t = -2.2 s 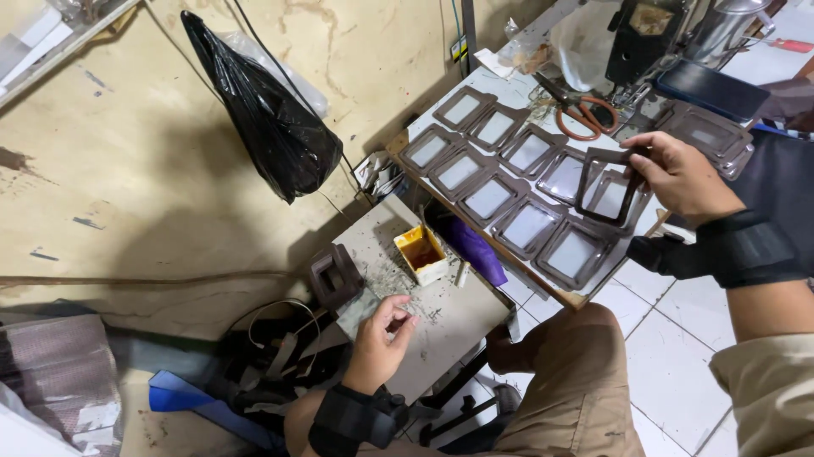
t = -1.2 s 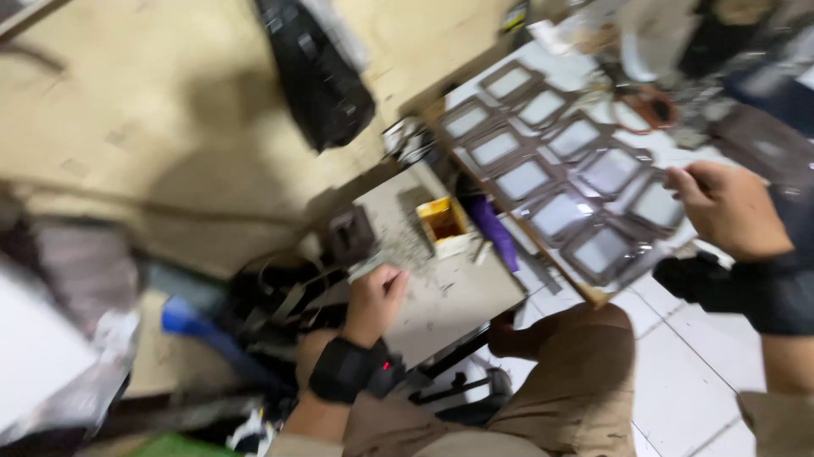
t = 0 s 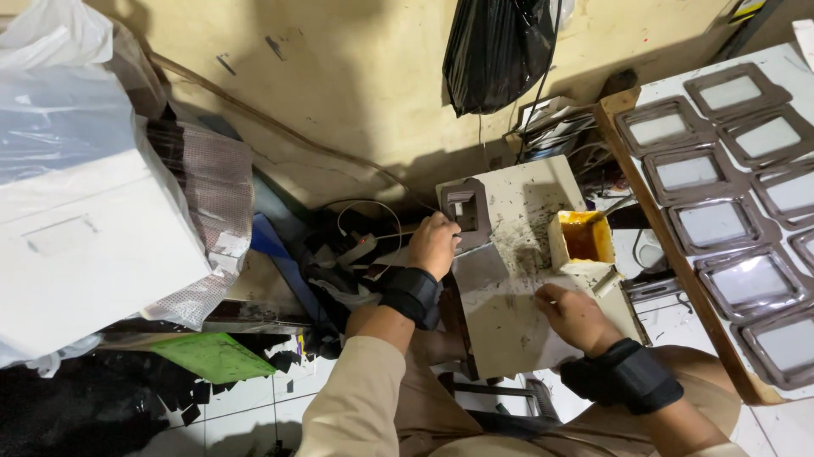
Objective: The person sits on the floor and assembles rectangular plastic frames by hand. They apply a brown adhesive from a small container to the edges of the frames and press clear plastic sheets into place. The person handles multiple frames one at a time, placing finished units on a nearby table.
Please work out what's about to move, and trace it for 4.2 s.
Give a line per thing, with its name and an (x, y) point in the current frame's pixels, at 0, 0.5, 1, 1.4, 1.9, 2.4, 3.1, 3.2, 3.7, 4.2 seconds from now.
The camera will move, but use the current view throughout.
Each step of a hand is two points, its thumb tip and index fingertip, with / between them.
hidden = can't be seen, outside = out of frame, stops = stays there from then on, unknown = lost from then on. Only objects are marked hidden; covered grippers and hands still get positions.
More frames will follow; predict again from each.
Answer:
brown rectangular frame: (464, 211) (506, 269) (515, 313) (507, 319) (509, 321) (504, 317) (502, 315) (502, 315) (502, 315) (501, 323)
small white glue applicator: (608, 284) (608, 284) (608, 284) (608, 284) hidden hidden hidden hidden hidden (592, 293)
left hand: (461, 235)/(455, 224) (499, 298)/(499, 291) (490, 309)/(489, 289) (486, 309)/(487, 289) (484, 308)/(489, 289) (480, 299)/(486, 288) (477, 301)/(473, 286) (480, 303)/(475, 287) (476, 307)/(474, 294) (476, 312)/(478, 296)
right hand: (537, 303)/(536, 296) (542, 283)/(536, 300) (556, 311)/(553, 297) (605, 293)/(591, 284) (593, 295)/(590, 294) (586, 285)/(586, 286) (596, 306)/(588, 307) (598, 309)/(591, 310) (596, 308)/(595, 325) (607, 298)/(596, 285)

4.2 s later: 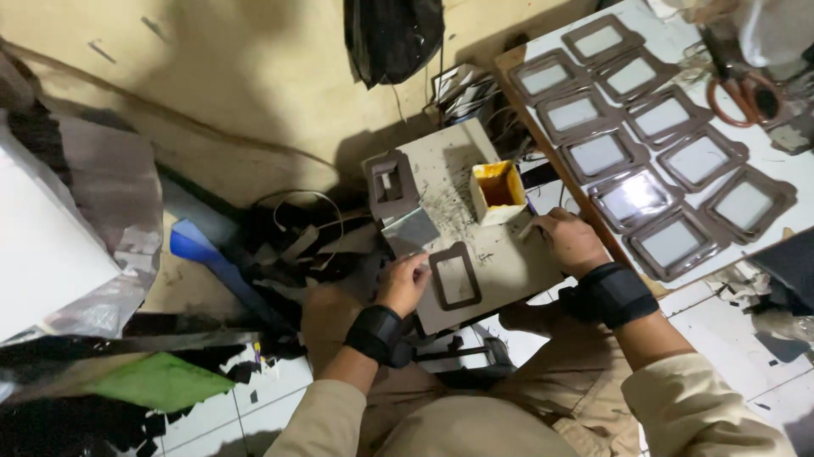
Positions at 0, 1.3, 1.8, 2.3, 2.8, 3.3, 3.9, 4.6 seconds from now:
small white glue applicator: (528, 230) (503, 183) (500, 186) (512, 185) (456, 236) (445, 247) stops
right hand: (542, 232)/(532, 223) (510, 183)/(509, 174) (508, 185)/(507, 178) (520, 177)/(519, 168) (472, 230)/(465, 218) (455, 244)/(453, 234) stops

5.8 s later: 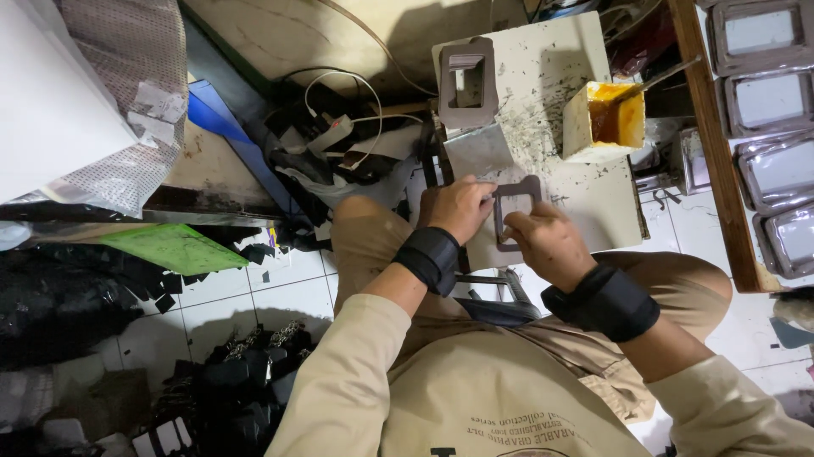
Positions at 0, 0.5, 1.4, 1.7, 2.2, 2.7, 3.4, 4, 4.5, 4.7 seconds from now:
small white glue applicator: (507, 234) (541, 197) (604, 130) (623, 125) (515, 193) (499, 193) (497, 198) (496, 218) (568, 167) (606, 140)
left hand: (495, 203)/(493, 195) (493, 200)/(496, 182) (502, 191)/(518, 177) (482, 213)/(481, 204) (481, 211)/(482, 193) (481, 210)/(481, 191) (485, 208)/(480, 190) (485, 210)/(484, 184) (483, 214)/(486, 193) (480, 212)/(490, 203)
right hand: (508, 232)/(509, 226) (543, 211)/(534, 207) (606, 130)/(609, 114) (638, 116)/(638, 99) (522, 189)/(521, 174) (506, 188)/(505, 178) (503, 191)/(503, 182) (497, 215)/(499, 209) (530, 186)/(537, 195) (617, 137)/(623, 131)

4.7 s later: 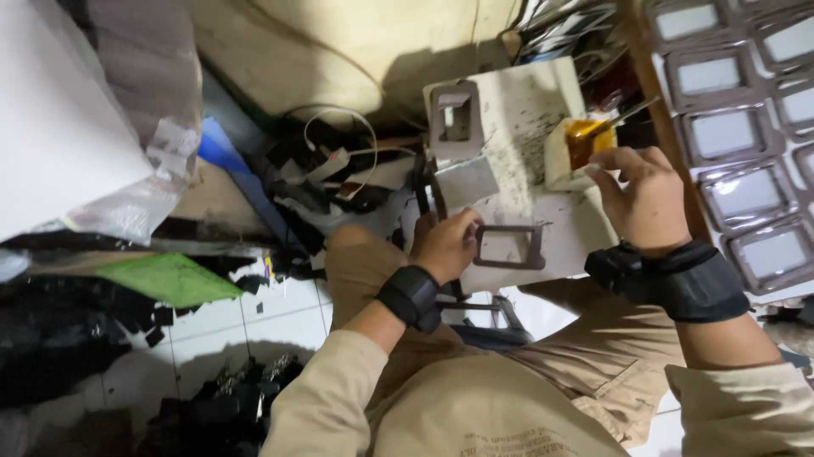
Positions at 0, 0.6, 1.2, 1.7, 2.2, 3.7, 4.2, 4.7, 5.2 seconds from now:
small white glue applicator: (582, 171) (582, 159) (593, 160) (504, 214) (497, 213) (498, 255) (597, 153) (581, 156) (599, 164)
left hand: (470, 239)/(479, 230) (513, 227)/(523, 220) (482, 245)/(481, 219) (501, 255)/(476, 202) (508, 269)/(469, 209) (503, 273)/(470, 200) (493, 277)/(472, 241) (470, 252)/(482, 221) (476, 244)/(473, 230)
right hand: (592, 169)/(597, 163) (592, 157)/(593, 147) (604, 151)/(603, 139) (511, 208)/(510, 198) (502, 209)/(502, 200) (505, 258)/(504, 253) (606, 150)/(611, 135) (590, 158)/(590, 147) (609, 153)/(607, 150)

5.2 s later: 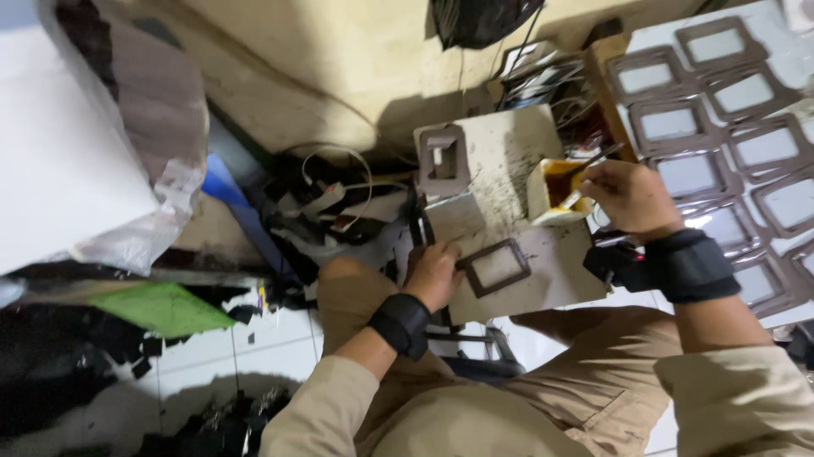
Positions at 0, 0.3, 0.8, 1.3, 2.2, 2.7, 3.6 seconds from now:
small white glue applicator: (574, 197) (507, 242) (478, 251) (477, 256) (486, 280) (613, 200) (577, 232)
left hand: (460, 272)/(458, 259) (465, 265)/(466, 254) (468, 269)/(466, 252) (464, 269)/(464, 255) (470, 264)/(460, 259) (494, 256)/(507, 256) (488, 243)/(495, 232)
right hand: (582, 187)/(580, 184) (522, 240)/(516, 228) (483, 247)/(482, 238) (485, 250)/(483, 242) (492, 278)/(490, 275) (629, 217)/(628, 209) (573, 253)/(568, 246)

